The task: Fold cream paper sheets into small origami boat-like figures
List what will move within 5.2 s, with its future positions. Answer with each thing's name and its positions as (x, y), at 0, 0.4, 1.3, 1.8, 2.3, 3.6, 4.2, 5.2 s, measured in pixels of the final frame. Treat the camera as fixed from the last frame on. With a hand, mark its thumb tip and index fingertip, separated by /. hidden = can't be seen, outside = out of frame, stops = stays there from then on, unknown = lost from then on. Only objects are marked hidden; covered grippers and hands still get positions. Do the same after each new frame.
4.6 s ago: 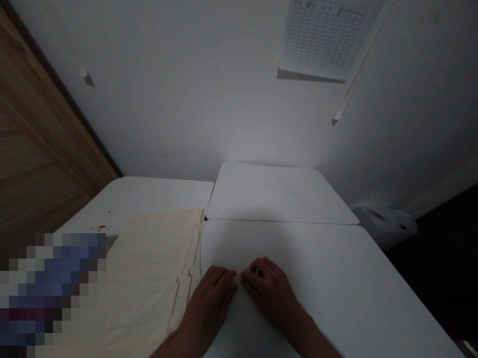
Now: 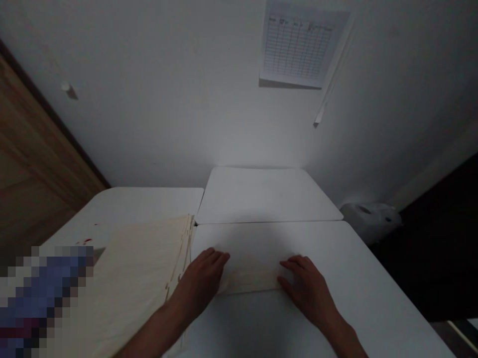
folded cream paper sheet: (250, 277) (263, 274) (259, 274) (262, 274) (263, 276) stops
left hand: (217, 268)/(231, 261) (253, 272)/(257, 268) (255, 279)/(255, 268) (258, 279)/(260, 279) (259, 281)/(262, 282) (258, 286)/(265, 282) (257, 286)/(265, 282) (259, 287)/(269, 283)
right hand: (283, 278)/(281, 265) (277, 276)/(276, 264) (272, 273)/(269, 263) (271, 270)/(270, 271) (274, 274)/(269, 273) (275, 280)/(265, 275) (285, 287)/(274, 278) (289, 288)/(275, 277)

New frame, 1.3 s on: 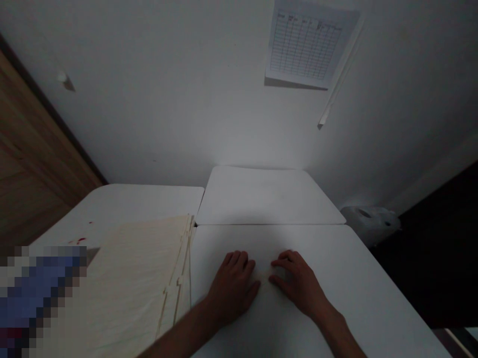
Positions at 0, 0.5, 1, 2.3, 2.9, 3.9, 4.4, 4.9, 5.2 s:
folded cream paper sheet: (261, 277) (264, 278) (266, 280) (267, 280) (268, 281) (269, 280) (258, 282) (248, 282) (244, 282)
left hand: (257, 284)/(257, 271) (260, 283)/(262, 283) (261, 285)/(264, 286) (260, 291)/(267, 286) (259, 290)/(267, 287) (260, 292)/(271, 287) (249, 287)/(250, 282) (231, 302)/(231, 305) (218, 313)/(230, 304)
right hand: (274, 277)/(272, 266) (273, 274)/(272, 275) (277, 279)/(271, 277) (277, 284)/(267, 280) (287, 292)/(276, 282) (291, 293)/(277, 282) (290, 290)/(277, 280) (278, 292)/(269, 284) (272, 291)/(266, 284)

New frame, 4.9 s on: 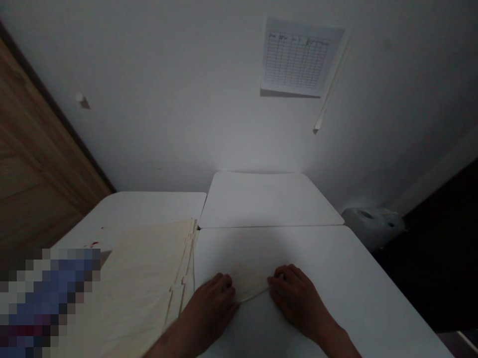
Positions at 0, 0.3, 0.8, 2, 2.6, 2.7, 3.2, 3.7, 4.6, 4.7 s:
folded cream paper sheet: (249, 281) (245, 282) (244, 274) (242, 281) (245, 262) (245, 262) (248, 272) (245, 282) (243, 289) (244, 290)
left hand: (232, 301)/(233, 304) (220, 312)/(231, 303) (213, 298)/(231, 288) (221, 276)/(230, 266) (237, 265)/(243, 255) (238, 265)/(245, 255) (237, 269)/(246, 258) (234, 270)/(238, 245) (218, 292)/(244, 272) (212, 300)/(243, 277)
right hand: (277, 291)/(268, 283) (271, 291)/(266, 284) (268, 281)/(263, 276) (261, 281)/(254, 282) (248, 278)/(250, 260) (249, 278)/(250, 260) (255, 271)/(252, 263) (257, 272)/(248, 269) (263, 275)/(255, 272) (263, 277)/(256, 275)

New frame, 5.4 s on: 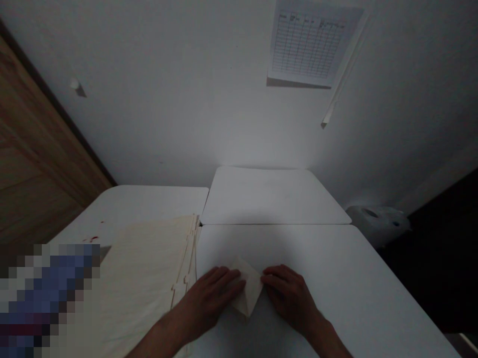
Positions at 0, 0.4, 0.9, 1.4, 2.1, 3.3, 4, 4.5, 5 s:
folded cream paper sheet: (248, 287) (246, 289) (247, 291) (243, 291) (248, 307) (245, 295) (249, 297) stops
left hand: (217, 294)/(244, 284) (218, 302)/(241, 289) (227, 314)/(244, 296) (228, 286)/(237, 272) (242, 285)/(242, 276) (234, 274)/(240, 274) (238, 297)/(247, 290) (239, 307)/(249, 298) (241, 309)/(244, 313)
right hand: (269, 284)/(260, 282) (267, 298)/(255, 293) (264, 293)/(256, 293) (261, 291)/(254, 278) (255, 269)/(253, 275) (256, 278)/(248, 277) (255, 279)/(248, 278) (256, 280)/(248, 278) (260, 299)/(253, 300)

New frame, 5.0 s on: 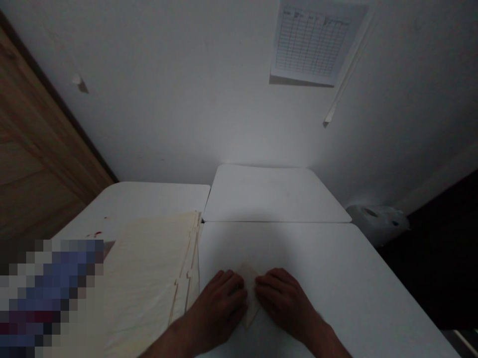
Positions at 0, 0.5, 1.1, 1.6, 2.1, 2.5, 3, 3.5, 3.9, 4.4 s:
left hand: (242, 304)/(245, 308) (246, 310)/(255, 295) (245, 314)/(255, 300) (242, 301)/(251, 278) (244, 303)/(252, 277) (244, 304)/(251, 280) (245, 305)/(250, 280) (244, 302)/(251, 280) (244, 302)/(251, 278) (235, 313)/(240, 288)
right hand: (261, 295)/(254, 296) (262, 295)/(255, 296) (266, 289)/(259, 290) (261, 281)/(255, 281) (261, 284)/(247, 263) (265, 285)/(255, 275) (279, 299)/(267, 287) (263, 274)/(261, 277) (256, 272)/(246, 263) (256, 273)/(245, 260)

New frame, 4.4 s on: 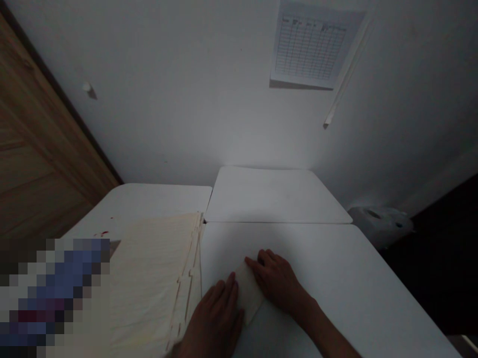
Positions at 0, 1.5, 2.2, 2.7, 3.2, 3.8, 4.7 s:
left hand: (236, 311)/(241, 287) (241, 313)/(251, 296) (243, 312)/(250, 299) (240, 313)/(253, 291) (240, 316)/(255, 293) (240, 318)/(252, 279) (240, 331)/(249, 300)
right hand: (256, 272)/(246, 260) (256, 271)/(247, 260) (260, 297)/(254, 282) (257, 312)/(255, 281) (265, 307)/(262, 282) (270, 280)/(263, 274) (260, 281)/(250, 268)

